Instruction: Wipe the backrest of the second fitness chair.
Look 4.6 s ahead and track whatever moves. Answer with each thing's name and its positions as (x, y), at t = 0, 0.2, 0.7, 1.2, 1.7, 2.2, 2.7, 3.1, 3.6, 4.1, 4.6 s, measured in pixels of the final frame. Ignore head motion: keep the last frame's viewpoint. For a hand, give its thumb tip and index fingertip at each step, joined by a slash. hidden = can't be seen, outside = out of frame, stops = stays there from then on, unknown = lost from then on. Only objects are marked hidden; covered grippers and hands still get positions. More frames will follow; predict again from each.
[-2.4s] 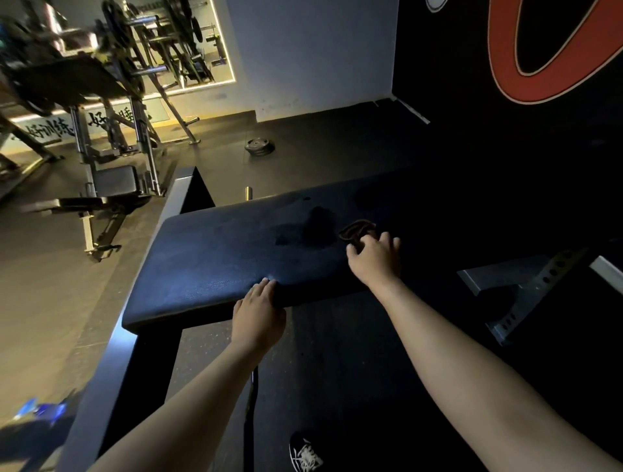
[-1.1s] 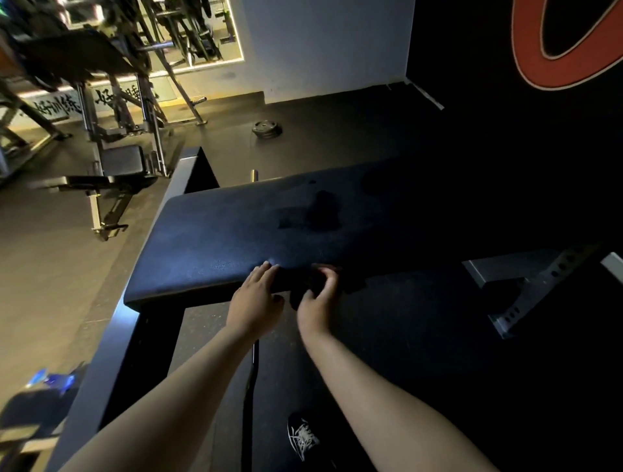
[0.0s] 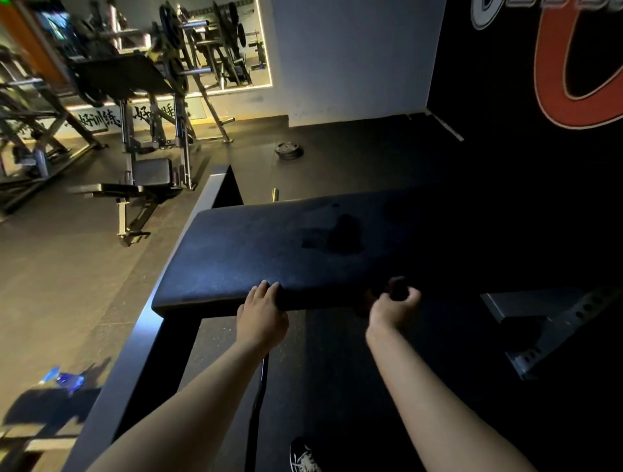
small dark reddish-brown cloth: (391, 292) (341, 264) (281, 244) (276, 234) (317, 194) (291, 206) (284, 194) (292, 194) (302, 195) (332, 188) (311, 213)
left hand: (280, 309)/(275, 280) (279, 299)/(281, 290) (268, 265)/(258, 246) (274, 243)/(268, 230) (293, 237)/(280, 224) (299, 227)/(285, 217) (305, 220)/(291, 209) (307, 216)/(296, 206) (308, 216)/(296, 206) (307, 223)/(296, 212) (304, 234)/(290, 225)
right hand: (383, 296)/(396, 287) (336, 275)/(351, 252) (287, 243)/(278, 239) (283, 248)/(275, 238) (331, 192)/(317, 186) (295, 202)/(289, 205) (292, 197)/(284, 199) (331, 193)/(330, 193) (308, 193)/(299, 196) (341, 191)/(327, 192) (325, 218)/(309, 218)

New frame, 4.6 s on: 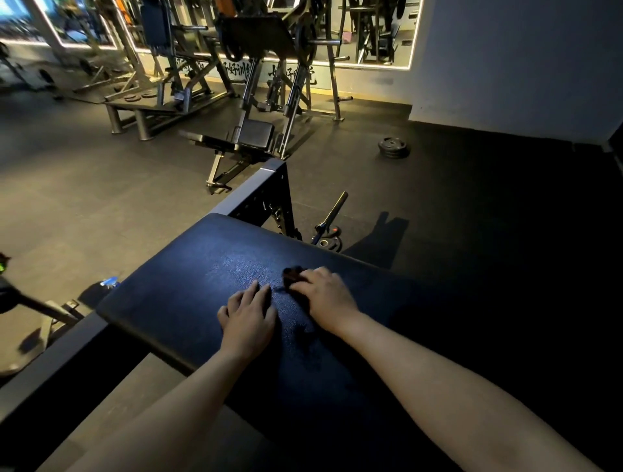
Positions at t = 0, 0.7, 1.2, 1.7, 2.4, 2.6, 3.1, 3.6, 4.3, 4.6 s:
small dark reddish-brown cloth: (294, 278) (331, 267) (295, 304) (302, 291) (302, 317) (257, 353) (272, 397) (258, 402) (277, 425) outside
left hand: (272, 302)/(267, 280) (273, 304)/(268, 284) (267, 313)/(264, 295) (255, 339)/(253, 319) (227, 392)/(218, 348) (215, 394)/(216, 351) (208, 408)/(222, 357) (203, 411)/(220, 358) (248, 434)/(262, 381) (266, 453)/(283, 397)
right hand: (307, 293)/(290, 282) (341, 286)/(325, 275) (318, 341)/(294, 306) (314, 311)/(308, 287) (302, 344)/(311, 324) (240, 397)/(245, 368) (270, 436)/(289, 401) (267, 454)/(275, 407) (286, 457)/(290, 406) outside

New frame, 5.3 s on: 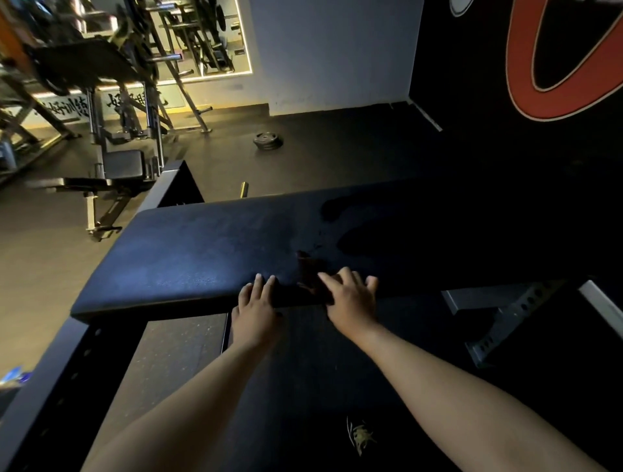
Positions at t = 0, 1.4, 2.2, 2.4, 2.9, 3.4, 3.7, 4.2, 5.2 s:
small dark reddish-brown cloth: (312, 273) (313, 226) (285, 198) (287, 195) (281, 200) (253, 205) hidden hidden hidden
left hand: (276, 312)/(270, 272) (259, 281)/(258, 272) (287, 238)/(276, 227) (285, 239)/(269, 228) (285, 238)/(271, 224) (284, 231)/(266, 222) (277, 220)/(263, 210) (275, 213)/(259, 202) (285, 199)/(278, 188)
right hand: (332, 302)/(321, 272) (324, 228)/(317, 221) (306, 205)/(291, 204) (297, 212)/(280, 203) (306, 198)/(290, 198) (276, 205)/(262, 204) (308, 188)/(305, 189) (253, 188)/(247, 191) (300, 186)/(298, 191)

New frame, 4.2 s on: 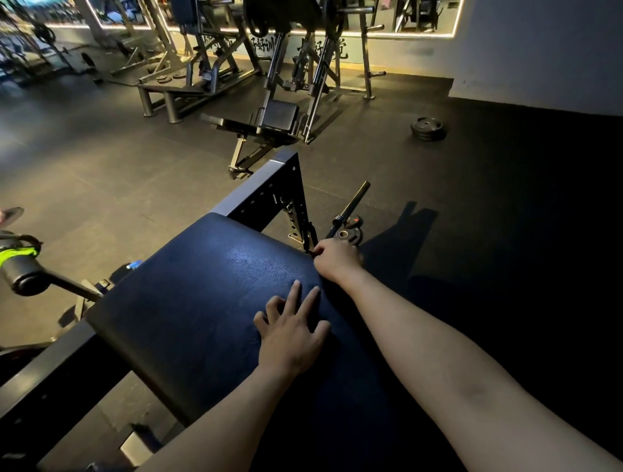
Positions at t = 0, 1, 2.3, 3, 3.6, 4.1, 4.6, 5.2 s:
small dark reddish-brown cloth: hidden hidden hidden (417, 308) (392, 347) outside (350, 467) outside
left hand: (324, 318)/(315, 284) (351, 299)/(354, 272) (372, 322)/(381, 292) (348, 358)/(342, 320) (293, 463)/(284, 412) outside/(279, 422) outside/(275, 430) outside/(270, 436)
right hand: (320, 257)/(314, 253) (389, 281)/(385, 282) (411, 318)/(409, 312) (416, 331)/(405, 313) (393, 378)/(389, 351) outside outside outside

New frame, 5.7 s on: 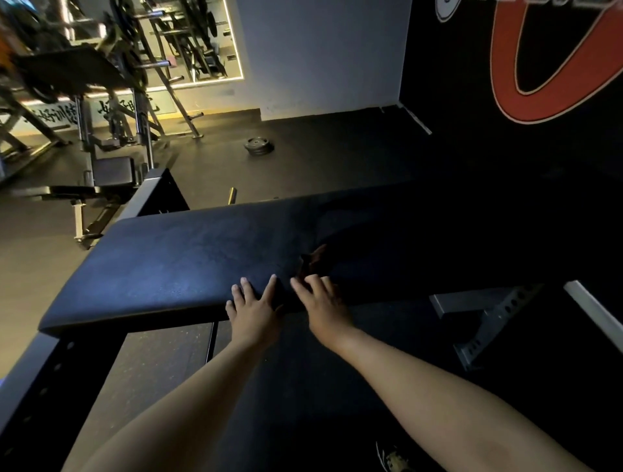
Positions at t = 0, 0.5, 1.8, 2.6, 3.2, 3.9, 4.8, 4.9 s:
small dark reddish-brown cloth: (311, 264) (322, 265) (399, 245) (362, 245) (337, 272) (335, 288) (317, 237) (316, 229)
left hand: (280, 301)/(269, 270) (293, 303)/(283, 270) (316, 300)/(310, 273) (319, 302)/(304, 278) (306, 302)/(298, 278) (306, 305)/(303, 278) (313, 270)/(300, 253) (312, 270)/(298, 252)
right hand: (314, 305)/(294, 275) (301, 301)/(296, 267) (409, 271)/(399, 250) (384, 265)/(368, 257) (312, 300)/(301, 288) (321, 310)/(319, 298) (329, 252)/(311, 243) (331, 243)/(312, 234)

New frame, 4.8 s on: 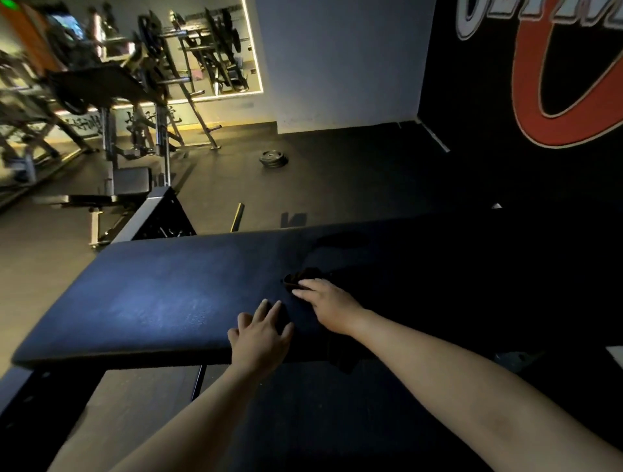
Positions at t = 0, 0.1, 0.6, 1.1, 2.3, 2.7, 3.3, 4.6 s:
small dark reddish-brown cloth: (302, 279) (302, 270) (293, 278) (283, 275) hidden hidden hidden hidden
left hand: (291, 320)/(280, 297) (290, 320)/(278, 296) (293, 317)/(277, 294) (302, 298)/(282, 279) (323, 239)/(310, 226) stops
right hand: (313, 297)/(295, 285) (317, 286)/(298, 274) (309, 291)/(294, 287) (305, 282)/(289, 278) (335, 223)/(330, 228) (330, 223)/(325, 224) (312, 222)/(304, 219) (328, 221)/(326, 225)

